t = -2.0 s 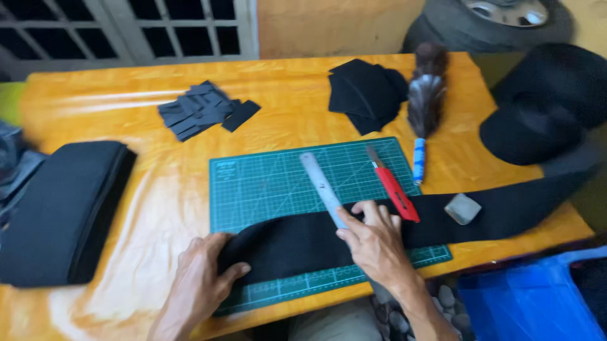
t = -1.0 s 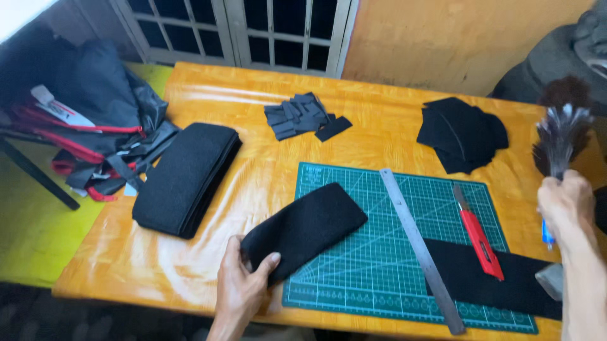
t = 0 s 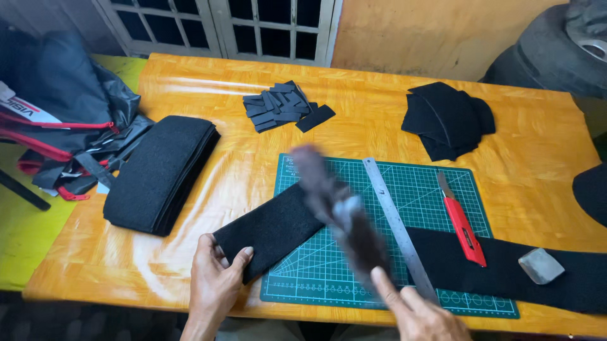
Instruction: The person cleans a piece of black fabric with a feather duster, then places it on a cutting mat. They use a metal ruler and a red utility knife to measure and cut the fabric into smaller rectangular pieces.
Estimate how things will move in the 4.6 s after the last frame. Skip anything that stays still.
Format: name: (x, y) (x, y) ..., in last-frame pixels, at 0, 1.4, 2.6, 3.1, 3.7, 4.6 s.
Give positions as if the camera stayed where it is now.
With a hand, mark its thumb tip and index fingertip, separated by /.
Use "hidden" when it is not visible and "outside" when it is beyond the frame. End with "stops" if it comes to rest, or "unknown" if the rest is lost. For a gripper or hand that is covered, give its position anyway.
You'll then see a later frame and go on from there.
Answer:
black rectangular fabric piece: (271, 230) (310, 224) (313, 231) (332, 197) (295, 219) (278, 216)
feather duster with blue handle: (349, 220) (320, 249) (373, 217) (420, 188) (298, 260) (392, 192)
left hand: (249, 248)/(228, 248) (278, 284)/(289, 268) (317, 232)/(290, 221) (332, 174)/(311, 184) (267, 253)/(249, 220) (251, 232)/(241, 215)
right hand: (393, 312)/(373, 266) (399, 323)/(374, 270) (426, 301)/(397, 254) (451, 279)/(457, 237) (374, 320)/(353, 278) (437, 275)/(417, 223)

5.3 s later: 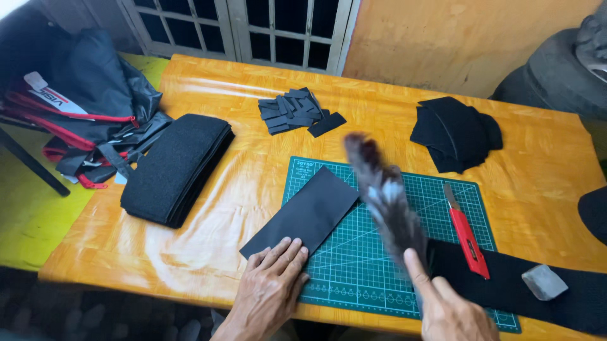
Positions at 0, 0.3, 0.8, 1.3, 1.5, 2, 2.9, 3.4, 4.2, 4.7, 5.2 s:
black rectangular fabric piece: (302, 216) (302, 219) (309, 217) (297, 216) (294, 214) (240, 133) (170, 156) (179, 167) (178, 159) (203, 157) (203, 157)
feather duster with blue handle: (387, 204) (371, 210) (452, 170) (568, 150) (519, 137) (524, 169) hidden hidden hidden (540, 154) (540, 154)
left hand: (306, 274)/(307, 250) (307, 272)/(308, 250) (307, 268)/(310, 249) (292, 265)/(292, 245) (277, 263)/(289, 248) (199, 152)/(199, 131) (124, 171)/(98, 163) (141, 195)/(136, 183) (201, 195)/(158, 156) (198, 199)/(160, 163) unknown
right hand: (435, 300)/(409, 248) (427, 296)/(401, 247) (468, 249)/(456, 205) (522, 189)/(541, 184) (492, 175)/(497, 174) (507, 177)/(520, 194) (193, 98)/(203, 89) (207, 121)/(201, 114) (174, 118)/(184, 112) (229, 145)/(240, 113) (467, 252)/(489, 236)

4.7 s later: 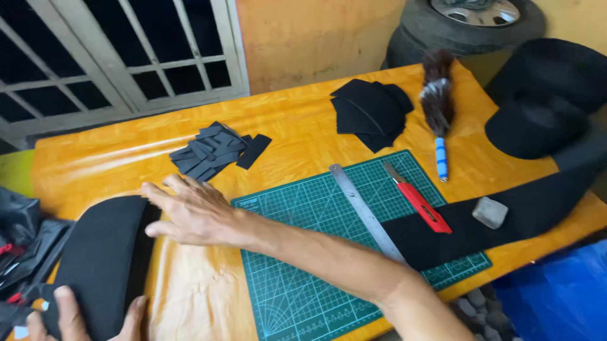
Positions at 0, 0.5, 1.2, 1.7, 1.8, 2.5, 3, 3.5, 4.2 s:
metal ruler: (370, 220) (370, 220) (399, 231) (357, 211) (353, 210) (334, 174) stops
red utility knife: (419, 202) (419, 202) (435, 165) (384, 168) (383, 166) (391, 170) stops
long black fabric strip on a roll: (479, 223) (479, 223) (479, 223) (479, 223) (479, 223) (434, 230) (414, 236) (425, 225) (391, 256)
small grey square weight: (489, 212) (489, 212) (489, 212) (489, 212) (489, 212) (489, 212) (496, 212) (543, 123) (528, 109)
right hand: (151, 233)/(148, 191) (426, 223)/(436, 202) (441, 189)/(445, 170) (397, 182)/(396, 167) (399, 181)/(397, 164) (418, 249)/(415, 231) (484, 221)/(488, 186) (535, 138)/(551, 109) (511, 122)/(537, 108)

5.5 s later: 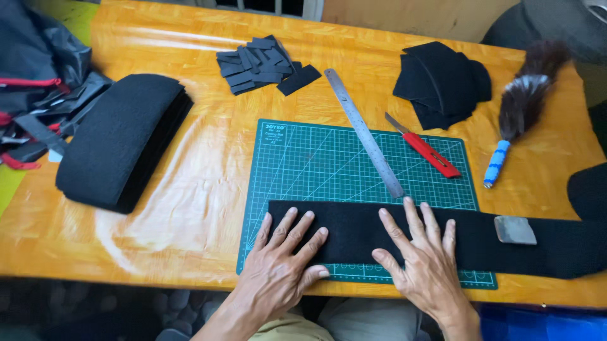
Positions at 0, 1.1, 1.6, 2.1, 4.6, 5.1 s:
long black fabric strip on a roll: (417, 237) (372, 226) (378, 225) (375, 220) (321, 209) (322, 208)
left hand: (327, 270)/(327, 231) (267, 238)/(269, 220) (263, 235)/(270, 215) (261, 232)/(268, 212) (250, 224)/(257, 208) (254, 229)/(253, 209)
right hand: (375, 254)/(381, 211) (335, 261)/(336, 218) (328, 259)/(331, 215) (325, 260)/(329, 216) unknown

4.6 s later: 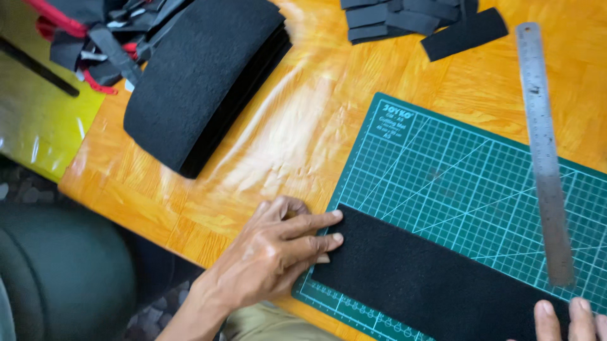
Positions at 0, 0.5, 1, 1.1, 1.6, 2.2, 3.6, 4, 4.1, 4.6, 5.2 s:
long black fabric strip on a roll: (436, 284) (437, 287) (463, 293) (481, 304) (524, 335) (507, 321) (452, 282) (449, 279) (448, 283) (449, 292) (526, 332)
left hand: (326, 258)/(341, 238) (330, 274)/(335, 238) (333, 272)/(338, 235) (335, 269)/(342, 235) (321, 274)/(328, 238) (326, 271)/(333, 234) (330, 266)/(336, 236) (329, 263)/(335, 236) (328, 263)/(335, 236) (325, 264)/(331, 238) (332, 274)/(332, 237)

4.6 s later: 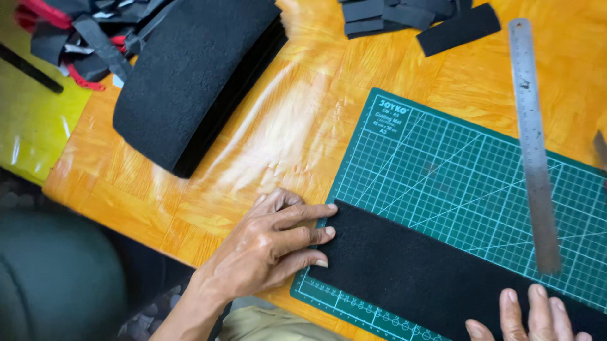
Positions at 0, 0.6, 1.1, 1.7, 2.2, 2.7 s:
long black fabric strip on a roll: (446, 282) (520, 318) (516, 321) (463, 288) (455, 286) (461, 288)
left hand: (326, 261)/(331, 234) (332, 270)/(330, 234) (310, 267)/(319, 233) (332, 267)/(333, 236) (330, 270)/(334, 237) (329, 273)/(331, 240)
right hand: (473, 324)/(510, 289) (478, 319)/(511, 291) (479, 317)/(512, 287) (466, 312)/(506, 283) (465, 320)/(515, 282) (449, 305)/(513, 286)

